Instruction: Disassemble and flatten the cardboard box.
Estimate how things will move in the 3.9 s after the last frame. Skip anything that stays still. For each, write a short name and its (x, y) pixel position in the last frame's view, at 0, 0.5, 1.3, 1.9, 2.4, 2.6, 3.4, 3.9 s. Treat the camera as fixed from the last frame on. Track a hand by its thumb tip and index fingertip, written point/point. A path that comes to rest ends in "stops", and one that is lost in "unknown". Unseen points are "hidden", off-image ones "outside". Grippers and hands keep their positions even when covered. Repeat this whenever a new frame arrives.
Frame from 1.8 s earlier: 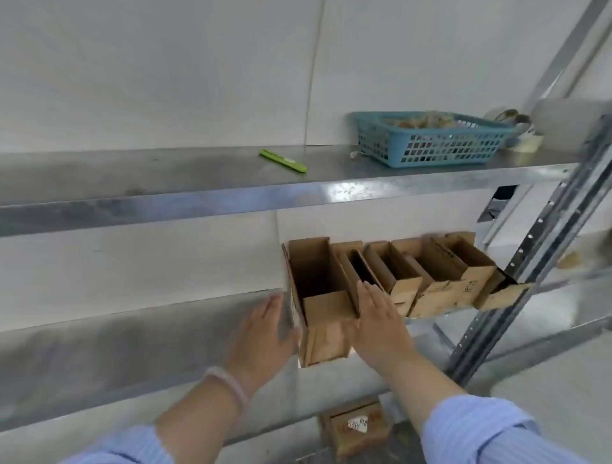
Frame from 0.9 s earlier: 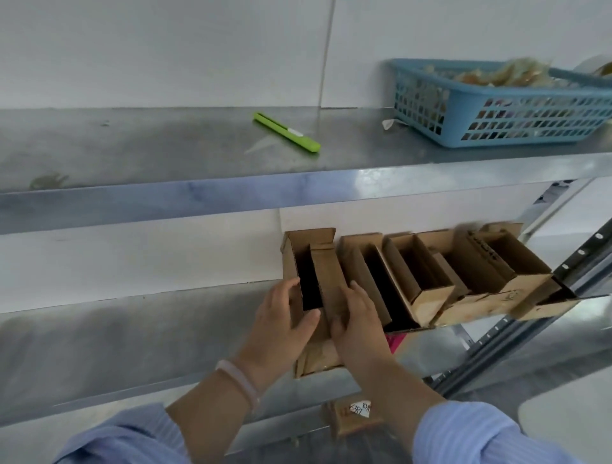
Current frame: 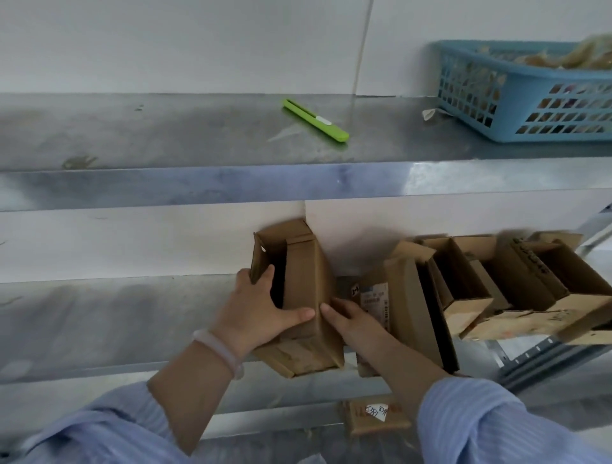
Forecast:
brown cardboard box with white shipping label: (295, 298) (295, 297) (300, 297) (270, 302) (249, 302) (241, 294) (245, 294) (232, 298)
open cardboard box with pink patch: (404, 308) (410, 297) (398, 287) (394, 294) stops
short strip of clear packing tape: hidden hidden hidden hidden (241, 234) (206, 245) (198, 293) (183, 295)
left hand: (316, 308)/(273, 260) (304, 300)/(271, 266) (308, 301)/(274, 270) (281, 307)/(233, 271) (240, 321)/(177, 294) (216, 296)/(155, 269) (211, 315)/(206, 314) (184, 315)/(187, 316)
right hand: (320, 301)/(329, 294) (328, 303)/(325, 307) (359, 281)/(347, 267) (289, 318)/(287, 279) (284, 301)/(295, 267) (277, 287)/(282, 246) (249, 313)/(247, 279) (228, 313)/(234, 278)

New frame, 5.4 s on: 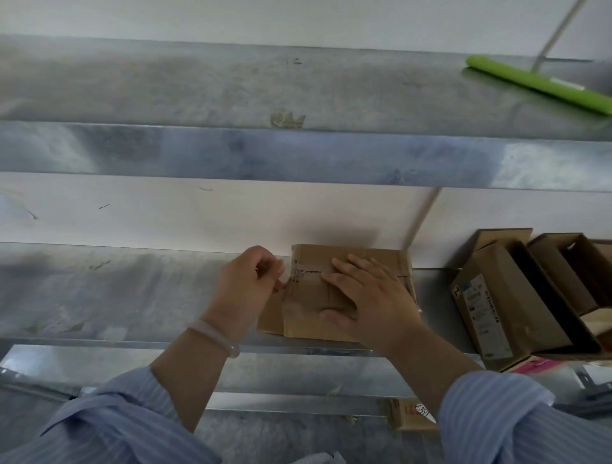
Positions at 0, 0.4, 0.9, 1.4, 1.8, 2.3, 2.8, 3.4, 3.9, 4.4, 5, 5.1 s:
short strip of clear packing tape: (287, 277) (291, 271) (292, 270) (293, 260) (291, 258) (290, 252) (289, 250) (281, 266) (257, 271) stops
left hand: (281, 264)/(277, 269) (287, 268)/(292, 265) (290, 269)/(289, 265) (288, 261)/(292, 259) (288, 254)/(288, 253) (282, 248)/(288, 246) (286, 251)/(288, 250) (281, 267)/(286, 265) (254, 267)/(258, 268) (312, 243)/(315, 219) (371, 289)/(367, 264) (370, 289)/(367, 263)
right hand: (322, 309)/(326, 279) (322, 308)/(324, 276) (322, 312)/(325, 279) (325, 315)/(325, 280) (324, 319)/(324, 284) (325, 317)/(323, 282) (324, 301)/(325, 270) (322, 303)/(325, 271) (322, 305)/(325, 272) (347, 299)/(346, 286) (411, 318)/(408, 309) (416, 315)/(413, 308)

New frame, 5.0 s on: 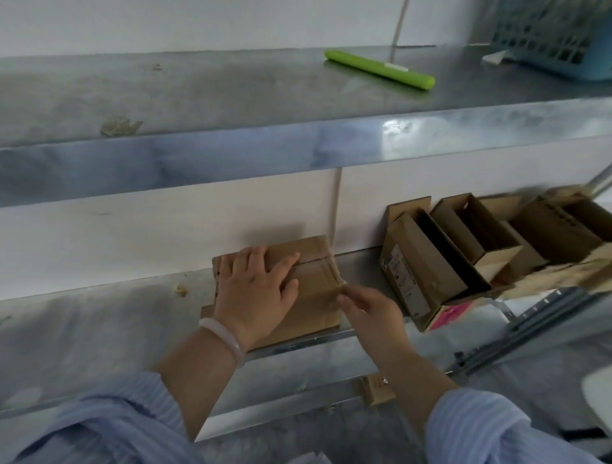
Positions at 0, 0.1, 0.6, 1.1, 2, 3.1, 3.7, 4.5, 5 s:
long strip of clear packing tape: (335, 274) (337, 275) (341, 279) (339, 261) (334, 276) (332, 284) (335, 259) (330, 269) (328, 264)
left hand: (295, 280)/(292, 257) (294, 280)/(292, 256) (293, 281)/(290, 260) (291, 284)/(292, 264) (284, 287)/(292, 266) (273, 294)/(289, 273) (274, 293)/(290, 274) (286, 280)/(293, 264) (285, 279)/(292, 265)
right hand: (339, 298)/(336, 291) (344, 294)/(341, 289) (353, 283)/(349, 285) (341, 262)/(353, 255) (335, 280)/(336, 279) (335, 278)/(327, 271) (343, 247)/(340, 249) (332, 279)/(333, 271) (334, 263)/(332, 268)

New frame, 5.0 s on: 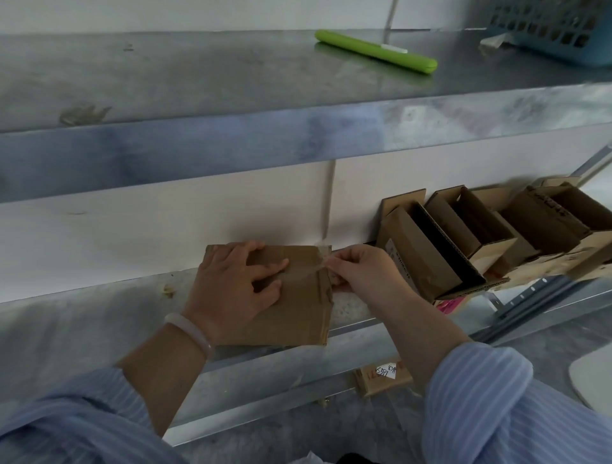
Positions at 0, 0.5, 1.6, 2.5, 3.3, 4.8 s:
brown cardboard box with white shipping label: (268, 295) (268, 294) (270, 296) (284, 295) (281, 293) (269, 298)
long strip of clear packing tape: (322, 260) (281, 259) (295, 265) (279, 268) (253, 274) (187, 299)
left hand: (278, 278)/(285, 262) (293, 278)/(282, 262) (305, 268)/(292, 284) (281, 261)/(280, 275) (264, 269)/(250, 283) (181, 284)/(188, 285)
right hand: (328, 259)/(326, 264) (294, 260)/(289, 258) (303, 280)/(303, 265) (304, 291)/(304, 276) (307, 285)/(297, 262) (286, 312)/(275, 271)

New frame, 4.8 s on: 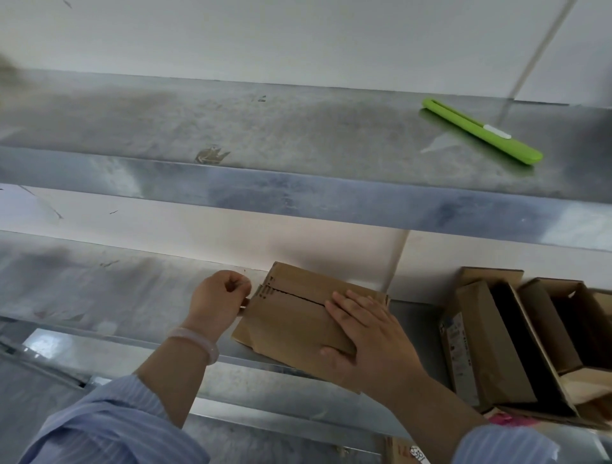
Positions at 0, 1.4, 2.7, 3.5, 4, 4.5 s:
brown cardboard box with white shipping label: (311, 325) (314, 322) (352, 308) (338, 337) (337, 309) (321, 328)
long strip of clear packing tape: (245, 298) (265, 284) (236, 282) stops
left hand: (245, 283)/(251, 286) (258, 281)/(269, 275) (312, 318)/(302, 273) (281, 322)/(266, 294) (296, 361)/(238, 262) (282, 344)/(216, 274)
right hand: (321, 346)/(325, 302) (334, 344)/(328, 303) (391, 310)/(403, 280) (401, 337)/(398, 324) (391, 344)/(407, 307) (436, 293)/(414, 304)

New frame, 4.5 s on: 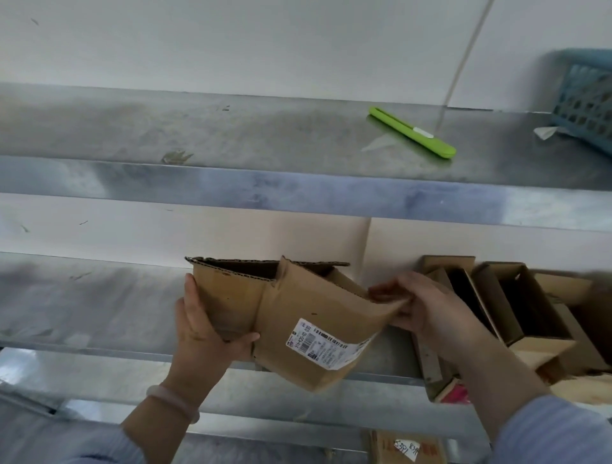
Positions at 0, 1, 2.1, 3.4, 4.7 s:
brown cardboard box with white shipping label: (292, 319) (307, 330) (312, 340) (308, 350) outside
left hand: (257, 339)/(189, 274) (270, 346)/(212, 290) (305, 334)/(291, 299) (252, 359)/(228, 334) outside
right hand: (393, 278)/(374, 289) (352, 314)/(382, 269) (323, 341)/(333, 303) (366, 359)/(385, 337) outside/(26, 352)

